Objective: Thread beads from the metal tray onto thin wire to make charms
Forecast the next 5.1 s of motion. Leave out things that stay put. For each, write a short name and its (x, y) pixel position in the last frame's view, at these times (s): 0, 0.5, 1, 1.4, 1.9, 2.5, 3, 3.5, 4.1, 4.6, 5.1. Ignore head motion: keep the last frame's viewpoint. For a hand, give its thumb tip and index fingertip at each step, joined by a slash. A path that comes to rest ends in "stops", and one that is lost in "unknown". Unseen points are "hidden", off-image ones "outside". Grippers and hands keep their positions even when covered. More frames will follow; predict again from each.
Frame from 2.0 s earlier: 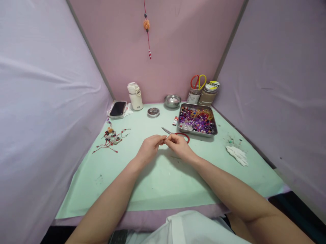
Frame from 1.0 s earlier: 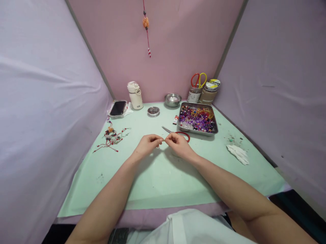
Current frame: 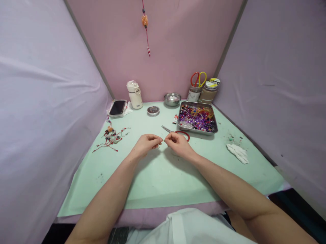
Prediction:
left hand: (163, 140)/(162, 142) (164, 143)/(163, 144) (162, 145)/(164, 147) (163, 148)/(164, 150) (162, 140)/(160, 141) (161, 140)/(162, 143) (161, 139)/(163, 141) (163, 140)/(164, 141) (163, 138)/(163, 140) (164, 140)/(164, 141) (163, 137)/(163, 138)
right hand: (166, 140)/(167, 143) (167, 141)/(166, 143) (167, 146)/(166, 147) (164, 144)/(166, 145) (165, 141)/(164, 144) (166, 140)/(164, 142) (164, 141)/(165, 143) (163, 142)/(164, 145) (166, 138)/(165, 140) (165, 140)/(165, 142) (165, 145)/(159, 143)

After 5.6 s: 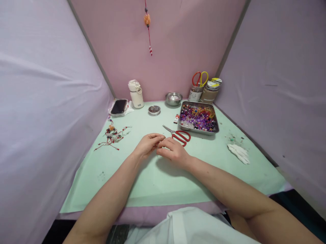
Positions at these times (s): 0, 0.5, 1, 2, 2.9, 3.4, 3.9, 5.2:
thin wire with small beads: (162, 140) (163, 142) (162, 139) (163, 138) (166, 138) (170, 144) (169, 141) (167, 137)
left hand: (165, 137)/(165, 138) (164, 135)/(162, 137) (161, 132)/(161, 133) (162, 135)/(164, 135) (166, 139)/(168, 140) (169, 143)/(170, 144) (168, 140)/(169, 142) (167, 137)/(168, 138)
right hand: (160, 150)/(156, 154) (153, 171)/(153, 173) (164, 142)/(167, 145) (164, 139)/(167, 143) (168, 136)/(167, 135) (182, 123)/(183, 123) (178, 124)/(180, 126) (168, 136)/(169, 135)

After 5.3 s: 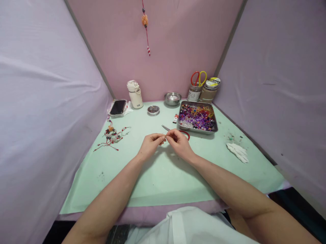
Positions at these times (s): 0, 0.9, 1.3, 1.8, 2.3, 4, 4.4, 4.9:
left hand: (166, 137)/(167, 138) (163, 134)/(164, 133) (164, 134)/(163, 135) (166, 137)/(166, 137) (165, 137)/(165, 138) (165, 136)/(162, 137) (161, 133)/(160, 134) (163, 137)/(163, 139)
right hand: (167, 137)/(167, 137) (166, 138)/(167, 140) (167, 136)/(166, 137) (167, 135)/(166, 136) (167, 136)/(167, 139) (168, 135)/(173, 133) (167, 138)/(169, 133) (168, 136)/(165, 138)

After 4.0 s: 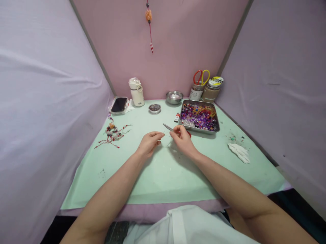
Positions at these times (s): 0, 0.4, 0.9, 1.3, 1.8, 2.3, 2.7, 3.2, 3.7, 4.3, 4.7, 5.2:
left hand: (166, 134)/(164, 135) (163, 132)/(161, 133) (165, 136)/(164, 137) (166, 137)/(167, 139) (167, 136)/(167, 138) (167, 138)/(169, 139) (168, 138)/(169, 140) (167, 138)/(168, 139) (164, 136)/(166, 136) (168, 138)/(168, 140) (168, 139)/(169, 140) (166, 134)/(166, 135)
right hand: (170, 133)/(174, 131) (168, 137)/(171, 131) (169, 135)/(166, 136) (168, 137)/(168, 138) (166, 138)/(169, 140) (167, 140)/(169, 142) (167, 140)/(169, 143) (167, 140)/(169, 143) (169, 135)/(168, 137) (170, 135)/(169, 136) (169, 135)/(169, 137) (173, 136)/(169, 134)

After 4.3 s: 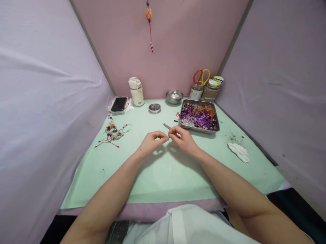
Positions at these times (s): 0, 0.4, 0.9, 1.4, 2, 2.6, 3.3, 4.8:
left hand: (168, 138)/(168, 140) (168, 139)/(169, 139) (166, 134)/(166, 135) (167, 135)/(167, 138) (165, 134)/(164, 136) (162, 132)/(163, 132) (163, 134)/(164, 133) (169, 138)/(170, 138)
right hand: (170, 134)/(169, 135) (169, 134)/(169, 136) (173, 135)/(169, 133) (163, 141)/(162, 139) (156, 163)/(155, 167) (164, 140)/(168, 145) (165, 137)/(169, 142) (183, 120)/(184, 121)

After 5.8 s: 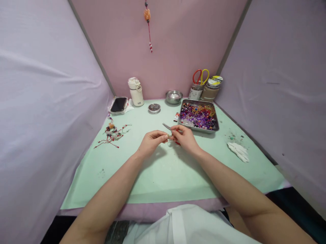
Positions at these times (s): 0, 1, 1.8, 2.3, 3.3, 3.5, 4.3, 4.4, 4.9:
right hand: (172, 130)/(171, 129) (169, 134)/(170, 135) (169, 134)/(169, 136) (168, 135)/(166, 132) (175, 129)/(176, 131) (175, 128)/(176, 130) (172, 130)/(174, 132) (171, 130)/(174, 132) (170, 133)/(174, 130)

